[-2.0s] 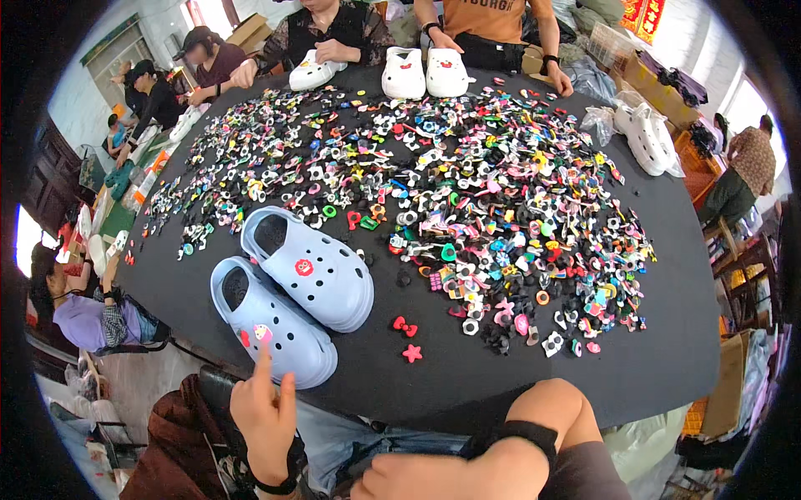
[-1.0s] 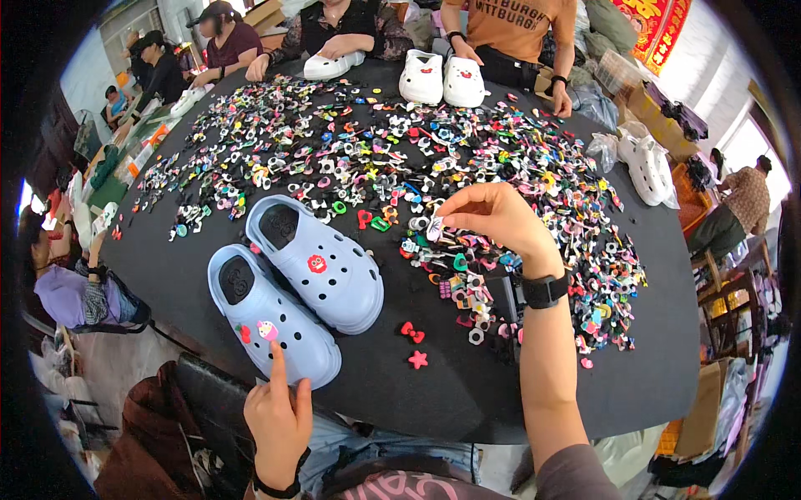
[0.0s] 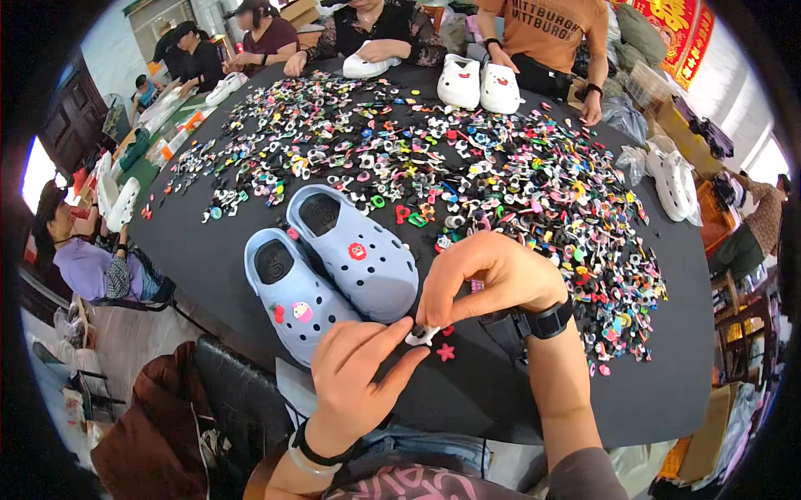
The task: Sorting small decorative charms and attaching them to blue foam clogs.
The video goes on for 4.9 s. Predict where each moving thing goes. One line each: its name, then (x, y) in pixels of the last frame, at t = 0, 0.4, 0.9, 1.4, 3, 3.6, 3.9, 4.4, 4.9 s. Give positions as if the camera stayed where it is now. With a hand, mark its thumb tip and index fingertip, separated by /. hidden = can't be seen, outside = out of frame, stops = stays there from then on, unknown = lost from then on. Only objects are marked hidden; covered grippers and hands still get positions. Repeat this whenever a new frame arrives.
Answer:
white and pink cartoon charm: (422, 334) (417, 340) (405, 352) (408, 334) (354, 282) (372, 289) (356, 307) hidden hidden
pink letter B charm: hidden hidden (510, 201) (485, 193) (378, 272) (387, 284) (369, 289) hidden hidden
left hand: (410, 352)/(402, 320) (398, 349)/(400, 336) (406, 357)/(396, 348) (408, 340)/(401, 332) (360, 299)/(348, 268) (381, 307)/(359, 269) (370, 317)/(346, 283) (319, 311)/(303, 275) (342, 321)/(343, 303)
right hand: (445, 322)/(447, 320) (439, 327)/(436, 322) (513, 204)/(509, 196) (494, 202)/(489, 199) (393, 268)/(389, 270) (402, 284)/(401, 282) (372, 298)/(368, 281) (453, 244)/(451, 235) (541, 212)/(535, 207)

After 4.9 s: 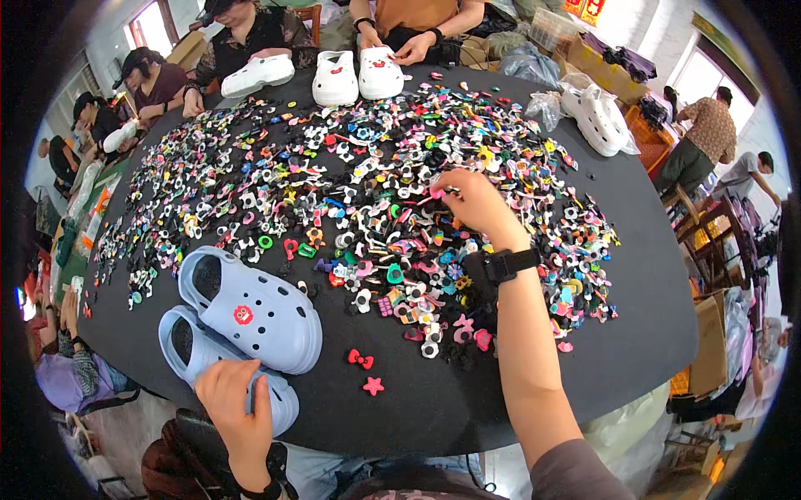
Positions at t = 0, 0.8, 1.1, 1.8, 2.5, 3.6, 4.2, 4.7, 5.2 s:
pink hibiscus flower charm: (437, 191) (392, 180) (399, 176) (255, 339) (238, 398) stops
left hand: (260, 383)/(253, 367) (263, 387)/(259, 377) (266, 385)/(261, 375) (305, 422)/(301, 421) (266, 419)/(242, 406) (250, 413)/(232, 399) (245, 415)/(228, 401) stops
right hand: (445, 194)/(438, 190) (409, 186)/(402, 155) (414, 186)/(404, 163) (283, 346)/(276, 324) (266, 398)/(263, 384) (437, 173)/(439, 154) (444, 208)/(442, 202) (430, 233)/(431, 220) (449, 236)/(446, 222)

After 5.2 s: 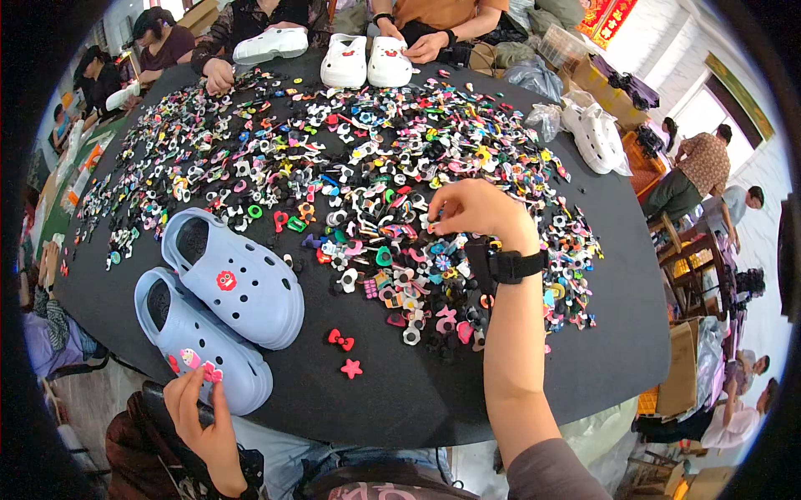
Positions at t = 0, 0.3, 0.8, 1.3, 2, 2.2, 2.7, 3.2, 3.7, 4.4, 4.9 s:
round pink charm: hidden hidden (397, 226) (270, 286) (247, 295) stops
left hand: (214, 388)/(199, 371) (215, 388)/(200, 371) (217, 388)/(201, 372) (224, 382)/(206, 365) (228, 376)/(208, 359) (228, 378)/(205, 360) (234, 403)/(218, 391) (348, 435)/(346, 426) (338, 412)/(337, 409) (343, 410)/(334, 416) (341, 412)/(334, 420)
right hand: (442, 227)/(440, 214) (422, 255)/(421, 233) (414, 223)/(399, 210) (292, 280)/(281, 271) (269, 287)/(261, 277) (269, 287)/(261, 275) (300, 242)/(286, 229) (504, 173)/(503, 155) (527, 190)/(527, 173) (429, 211)/(434, 202) (438, 203)/(429, 169)

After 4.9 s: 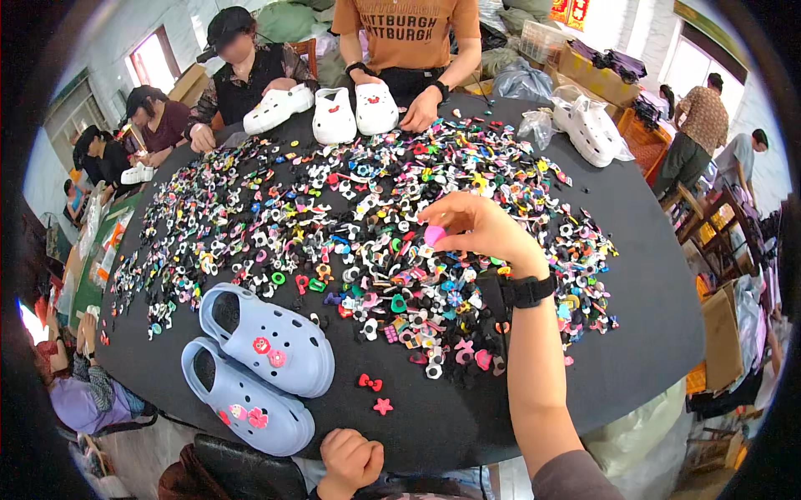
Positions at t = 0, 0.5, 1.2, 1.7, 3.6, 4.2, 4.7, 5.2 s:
small pink and white patterned charm: hidden hidden hidden hidden hidden (498, 192) (404, 179) (311, 342)
plain bright pink charm: (433, 234) (481, 205) hidden hidden hidden hidden hidden hidden
left hand: (380, 444)/(374, 451) (380, 443)/(376, 447) (379, 443)/(374, 449) (380, 441)/(376, 446) (390, 442)/(381, 448) (397, 437)/(386, 446) (399, 449)/(387, 453) (282, 430)/(249, 413)
right hand: (437, 247)/(423, 218) (477, 214)/(474, 199) (473, 243)/(462, 227) (494, 247)/(488, 233) (480, 197)/(476, 174) (500, 181)/(499, 179) (421, 184)/(398, 168) (314, 364)/(298, 331)

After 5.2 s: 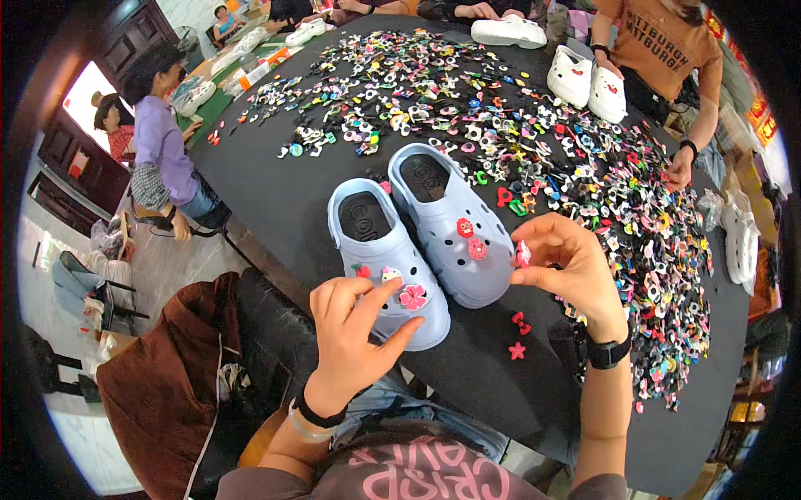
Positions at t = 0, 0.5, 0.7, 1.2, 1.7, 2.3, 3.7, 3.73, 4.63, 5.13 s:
pink hibiscus flower charm: (412, 296) (390, 318) (378, 333) (415, 339) (420, 332) (446, 315) hidden hidden hidden hidden
small pink and white patterned charm: (522, 255) (458, 285) (439, 299) (420, 292) (421, 290) (421, 291) (446, 326) (471, 338) (549, 308) hidden
left hand: (410, 320)/(397, 286) (391, 328)/(387, 303) (384, 342)/(379, 318) (414, 347)/(416, 320) (419, 342)/(421, 315) (426, 342)/(424, 310) (442, 327)/(448, 310) (471, 344)/(472, 327) (538, 318)/(554, 303) (519, 327)/(537, 308)
right hand: (512, 277)/(512, 237) (461, 307)/(451, 272) (442, 316)/(433, 286) (433, 311)/(422, 276) (445, 313)/(443, 302) (454, 314)/(461, 307) (566, 256)/(573, 245) (571, 251)/(579, 239) (660, 295)/(663, 284) (622, 299)/(626, 286)

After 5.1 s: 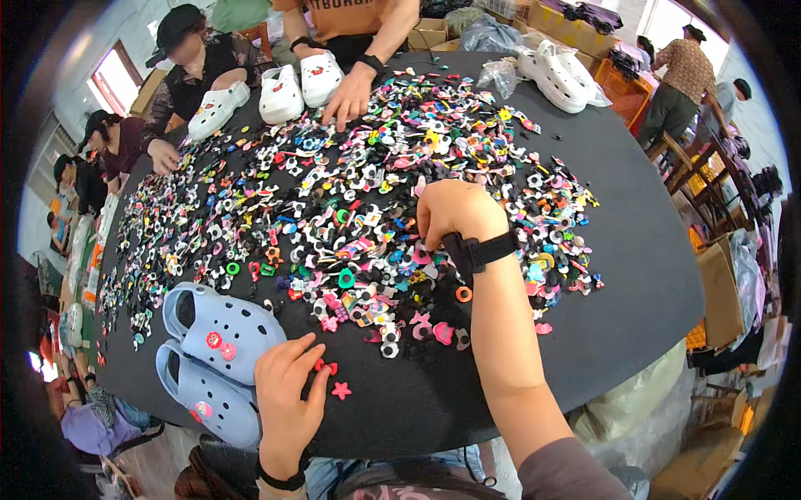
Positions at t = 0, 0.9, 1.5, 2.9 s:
orange and white charm with black lettering: hidden (265, 361) (256, 401) hidden
left hand: (323, 373)/(318, 350) (276, 390)/(227, 360) (270, 409)/(234, 400) (292, 400)/(275, 381)
right hand: (434, 251)/(432, 235) (259, 354)/(250, 362) (259, 389)/(244, 390) (290, 228)/(291, 218)

